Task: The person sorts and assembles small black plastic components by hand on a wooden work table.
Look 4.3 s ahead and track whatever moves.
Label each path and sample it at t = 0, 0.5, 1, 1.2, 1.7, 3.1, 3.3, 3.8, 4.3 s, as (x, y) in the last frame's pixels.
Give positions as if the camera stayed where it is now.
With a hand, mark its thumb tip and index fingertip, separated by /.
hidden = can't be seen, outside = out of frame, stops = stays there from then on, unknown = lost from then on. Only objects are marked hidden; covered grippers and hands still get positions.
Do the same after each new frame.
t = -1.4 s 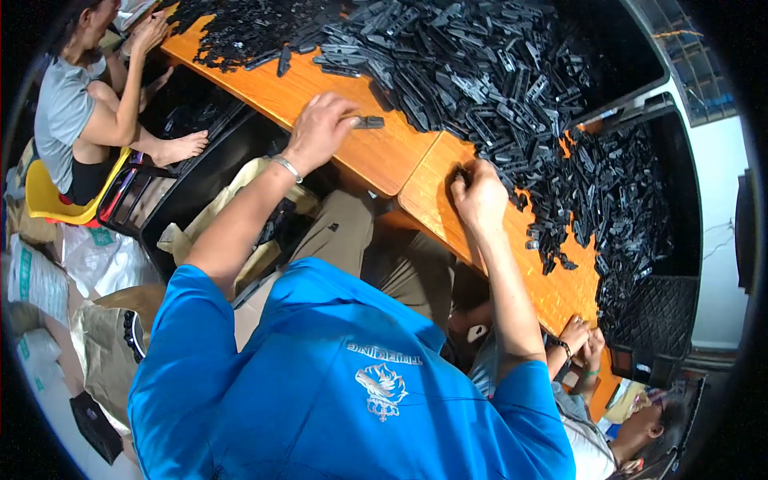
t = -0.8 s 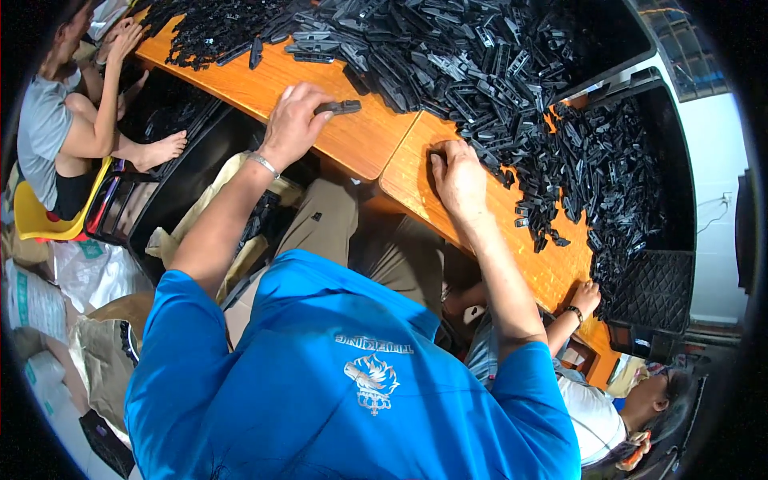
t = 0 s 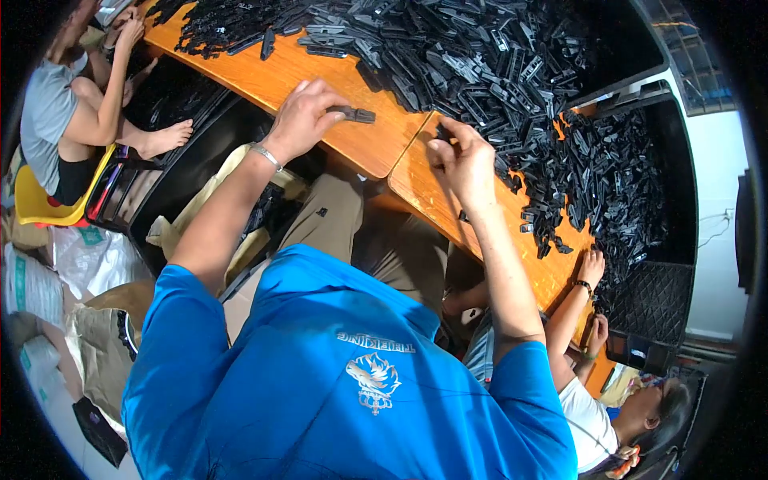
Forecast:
long black plastic clip body: (353, 114) (351, 118) (306, 143) hidden hidden hidden hidden hidden hidden
small black plastic clip piece: (444, 133) (374, 119) (316, 146) hidden hidden hidden hidden hidden hidden
long black plastic clip body: (368, 76) (368, 76) (368, 76) (368, 76) (364, 74) (371, 124) (371, 124) (372, 124) (364, 123)
small black plastic clip piece: hidden (447, 158) (447, 158) (449, 160) (452, 162) (390, 171) (395, 173) (396, 132) (382, 125)
left hand: (337, 115)/(341, 103) (337, 120)/(340, 109) (291, 140)/(298, 128) (321, 95)/(324, 81) (361, 95)/(349, 85) (379, 172)/(383, 162) (378, 171)/(377, 169) (360, 128)/(363, 115) (361, 130)/(359, 120)
right hand: (432, 143)/(440, 122) (373, 130)/(380, 115) (328, 150)/(329, 136) (416, 160)/(414, 143) (443, 164)/(446, 152) (390, 156)/(383, 148) (384, 180)/(390, 159) (388, 141)/(398, 129) (375, 135)/(380, 120)

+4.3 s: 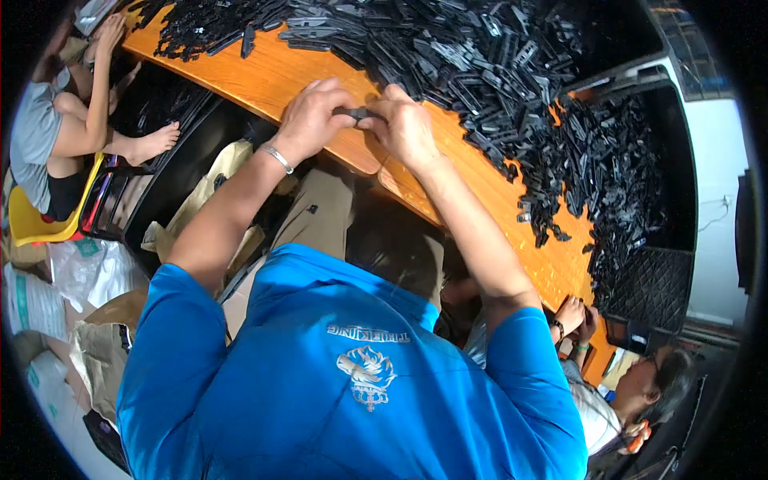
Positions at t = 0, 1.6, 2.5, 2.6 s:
small black plastic clip piece: hidden (455, 202) (380, 125) (378, 124)
long black plastic clip body: hidden (370, 112) (350, 122) (349, 122)
left hand: (349, 122)/(346, 111) (365, 124)/(367, 117) (334, 129)/(337, 115) (334, 129)/(337, 115)
right hand: (363, 126)/(368, 110) (451, 207)/(455, 190) (380, 137)/(384, 119) (377, 134)/(381, 116)

